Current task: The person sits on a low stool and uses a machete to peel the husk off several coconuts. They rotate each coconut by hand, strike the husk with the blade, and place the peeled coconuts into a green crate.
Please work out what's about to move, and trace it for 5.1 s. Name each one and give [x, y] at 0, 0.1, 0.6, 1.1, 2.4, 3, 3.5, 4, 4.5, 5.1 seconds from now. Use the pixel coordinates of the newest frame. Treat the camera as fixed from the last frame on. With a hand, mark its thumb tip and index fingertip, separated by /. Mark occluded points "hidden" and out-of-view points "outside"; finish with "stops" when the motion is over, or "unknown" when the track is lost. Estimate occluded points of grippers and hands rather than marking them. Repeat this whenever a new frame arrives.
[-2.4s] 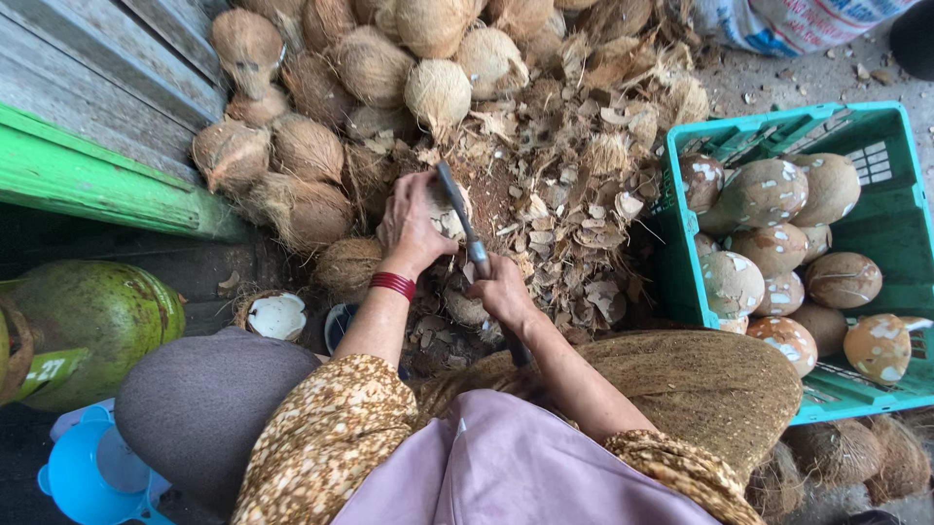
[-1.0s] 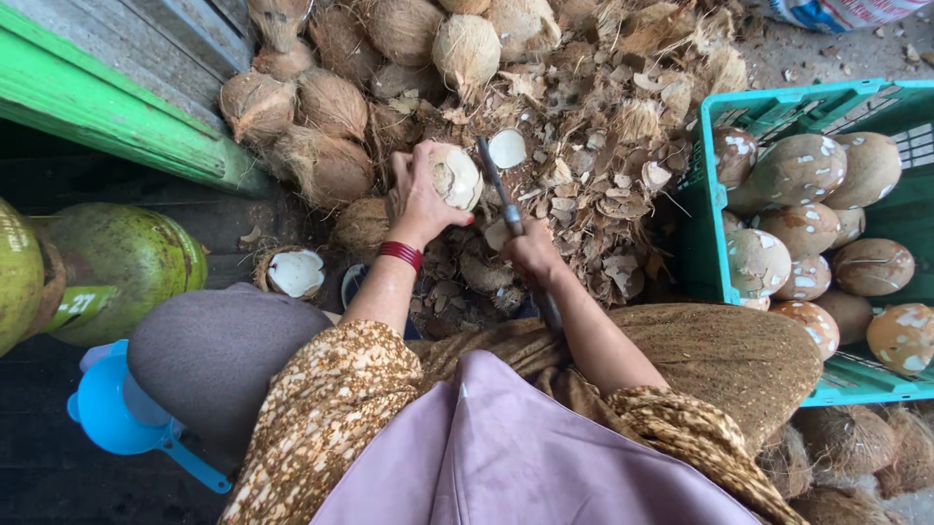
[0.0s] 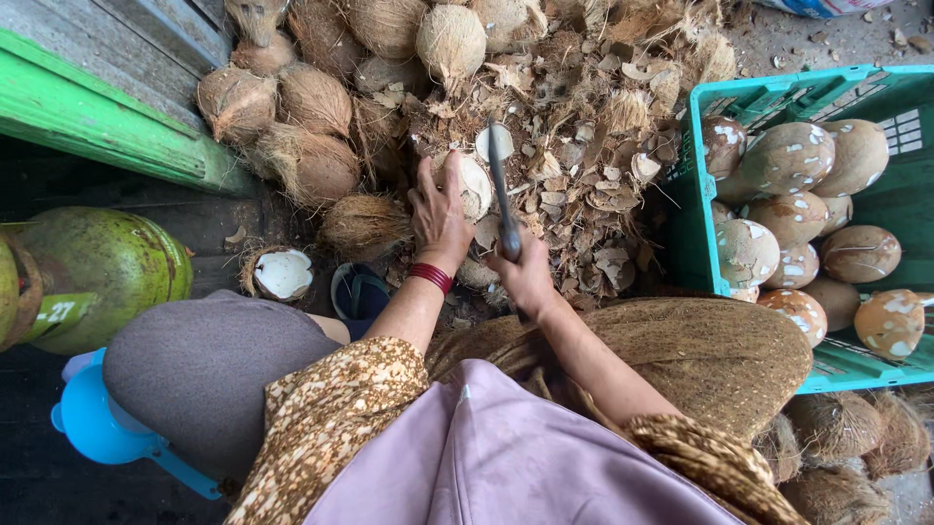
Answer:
machete: [505, 216] [525, 221] [497, 195] [488, 184] [505, 215] [507, 212] [509, 202] [502, 212] [497, 212] [509, 193]
left hand: [460, 229]/[453, 155] [464, 226]/[458, 156] [481, 217]/[441, 155] [490, 211]/[428, 163] [472, 221]/[457, 141] [465, 218]/[446, 146] [463, 221]/[450, 147] [473, 210]/[439, 152] [476, 212]/[441, 155] [480, 206]/[439, 155]

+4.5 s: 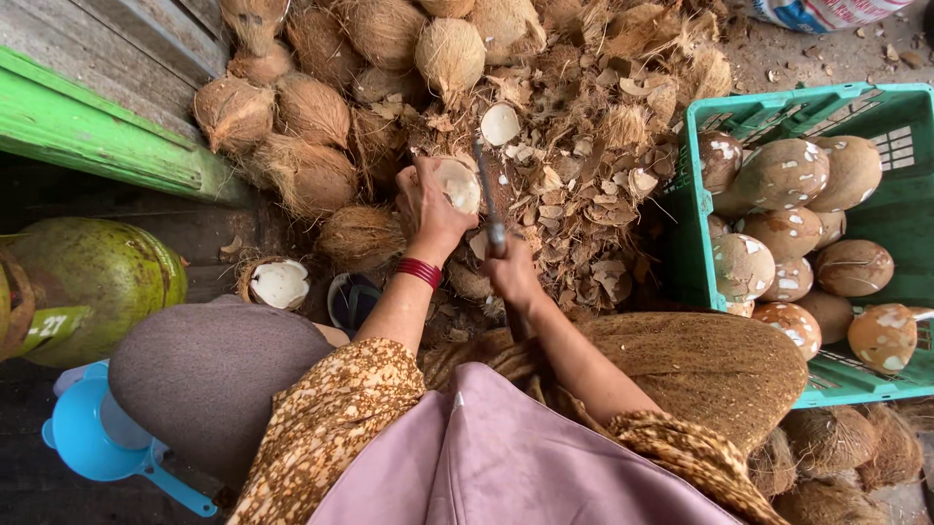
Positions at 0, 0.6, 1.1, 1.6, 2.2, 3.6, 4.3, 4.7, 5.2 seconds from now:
machete: [495, 223] [507, 205] [483, 186] [488, 206] [479, 188] [500, 233] [506, 206] [496, 218] [513, 226]
left hand: [473, 222]/[438, 166] [477, 216]/[437, 166] [467, 222]/[437, 144] [460, 224]/[446, 159] [449, 227]/[432, 156] [479, 221]/[419, 156] [467, 224]/[442, 149] [476, 228]/[455, 141] [470, 231]/[457, 152]

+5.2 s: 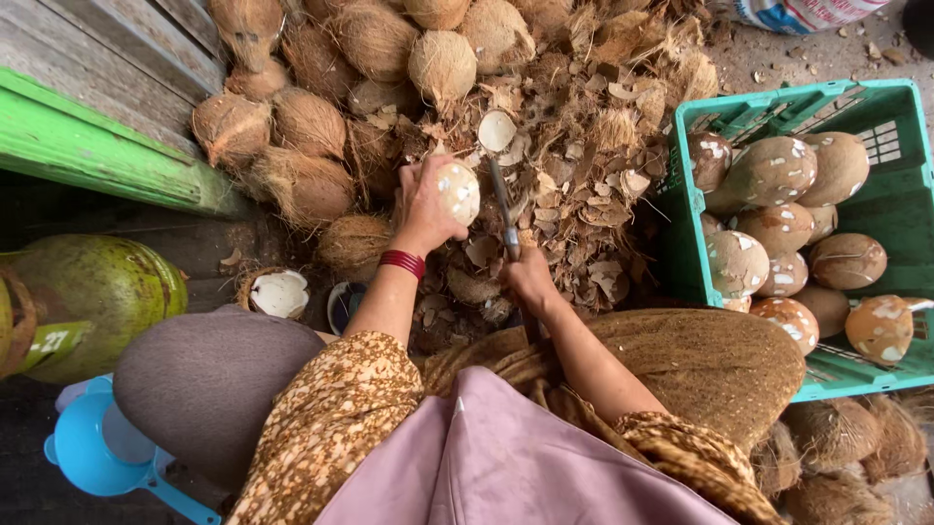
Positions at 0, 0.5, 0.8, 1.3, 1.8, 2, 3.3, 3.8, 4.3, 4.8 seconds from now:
machete: [509, 230] [522, 215] [506, 196] [494, 200] [491, 217] [519, 207] [493, 201] [484, 206] [497, 226] [506, 222]
left hand: [468, 237]/[452, 159] [457, 236]/[443, 155] [470, 234]/[448, 156] [478, 223]/[453, 155] [465, 238]/[444, 168] [459, 235]/[452, 170] [472, 226]/[429, 167] [480, 225]/[434, 174] [469, 229]/[437, 154] [459, 228]/[429, 161]

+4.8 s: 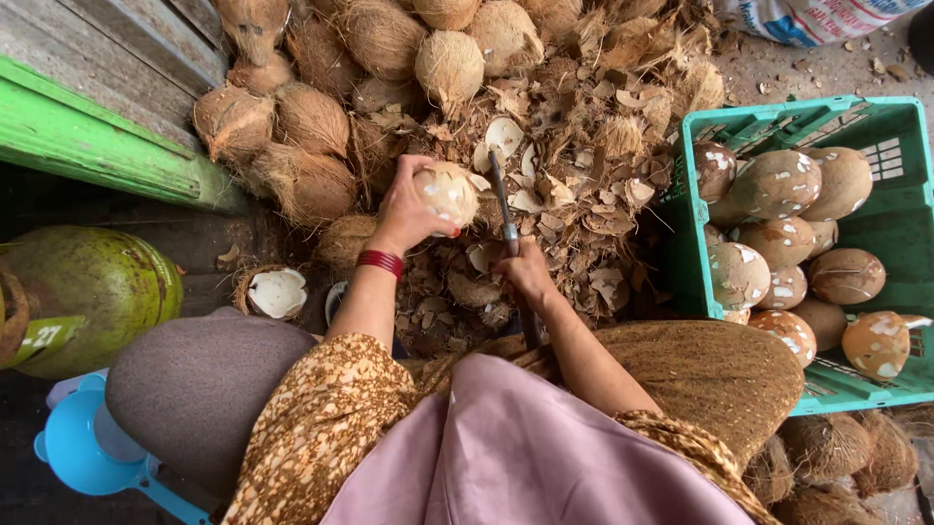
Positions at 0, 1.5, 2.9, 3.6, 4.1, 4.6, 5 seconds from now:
machete: [508, 226] [505, 238] [506, 231] [514, 226] [475, 219] [504, 219] [514, 228]
left hand: [460, 231]/[433, 163] [473, 233]/[446, 155] [473, 229]/[408, 142] [470, 236]/[429, 146] [475, 235]/[440, 153] [472, 231]/[456, 164] [474, 234]/[442, 160]

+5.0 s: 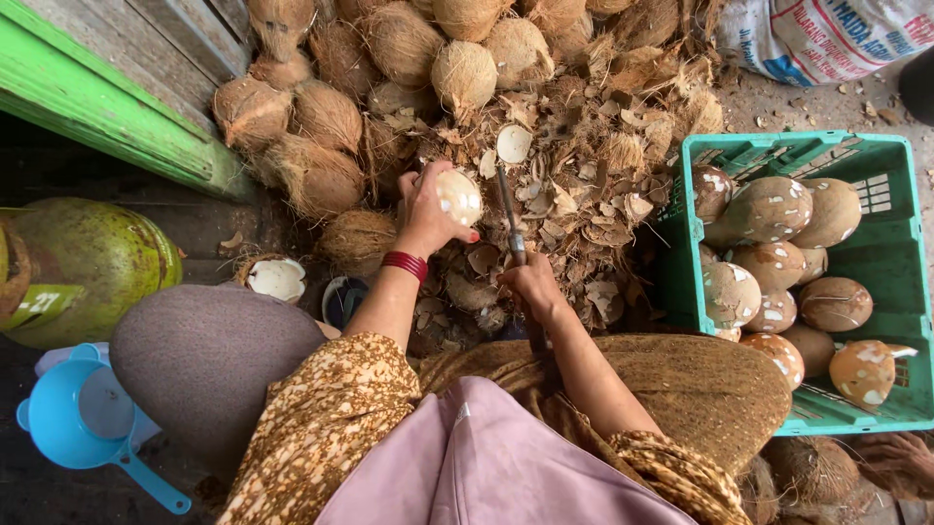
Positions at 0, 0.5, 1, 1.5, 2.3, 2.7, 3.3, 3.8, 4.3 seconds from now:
machete: [515, 236] [524, 231] [525, 232] [492, 240] [503, 233] [498, 239] [506, 248] [498, 248] [526, 221]
left hand: [475, 239]/[449, 164] [462, 234]/[433, 166] [457, 244]/[453, 168] [467, 239]/[460, 166] [476, 223]/[426, 165] [473, 241]/[444, 174] [469, 245]/[463, 182] [475, 252]/[455, 188] [471, 246]/[448, 188]
right hand: [501, 278]/[506, 273] [507, 263]/[512, 262] [500, 265]/[506, 260] [491, 280]/[489, 275] [492, 270]/[498, 266] [490, 285]/[498, 277] [482, 287]/[491, 283] [487, 288]/[495, 284] [497, 272]/[506, 272]

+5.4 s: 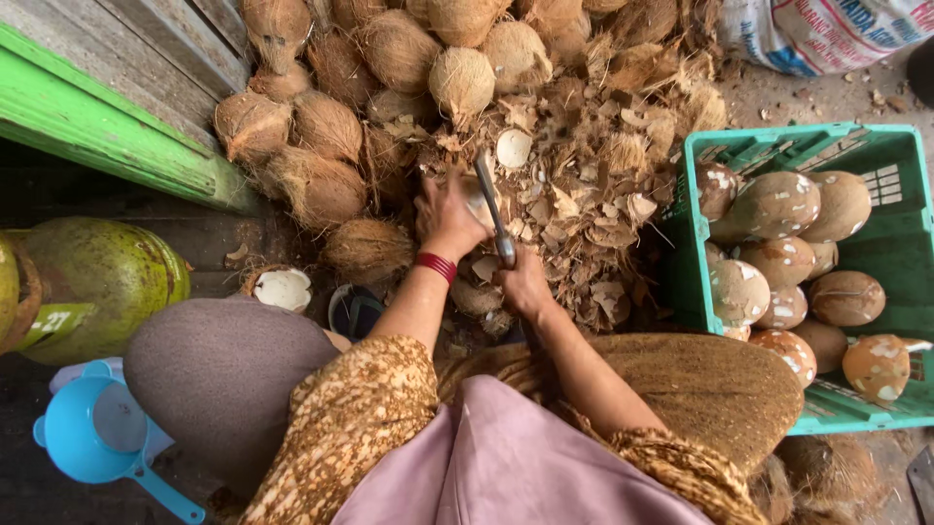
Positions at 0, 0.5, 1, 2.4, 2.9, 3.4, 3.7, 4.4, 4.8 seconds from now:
pale dehusked coconut: [466, 206] [458, 212] [459, 217] [446, 206] [459, 209] stops
machete: [502, 236] [522, 246] [499, 251] [511, 247] [493, 222] [506, 232] [518, 245] [518, 237] [502, 241]
left hand: [501, 227]/[460, 167] [473, 254]/[453, 184] [477, 255]/[452, 185] [476, 231]/[430, 172] [475, 243]/[444, 182] [483, 247]/[439, 180] [487, 251]/[441, 183] [482, 249]/[450, 182] [478, 248]/[455, 182]
right hand: [499, 274]/[497, 265] [500, 286]/[503, 280] [487, 290]/[497, 280] [502, 288]/[509, 285] [497, 275]/[496, 271] [499, 280]/[505, 272] [506, 286]/[509, 276] [505, 278]/[515, 273] [483, 287]/[493, 278]

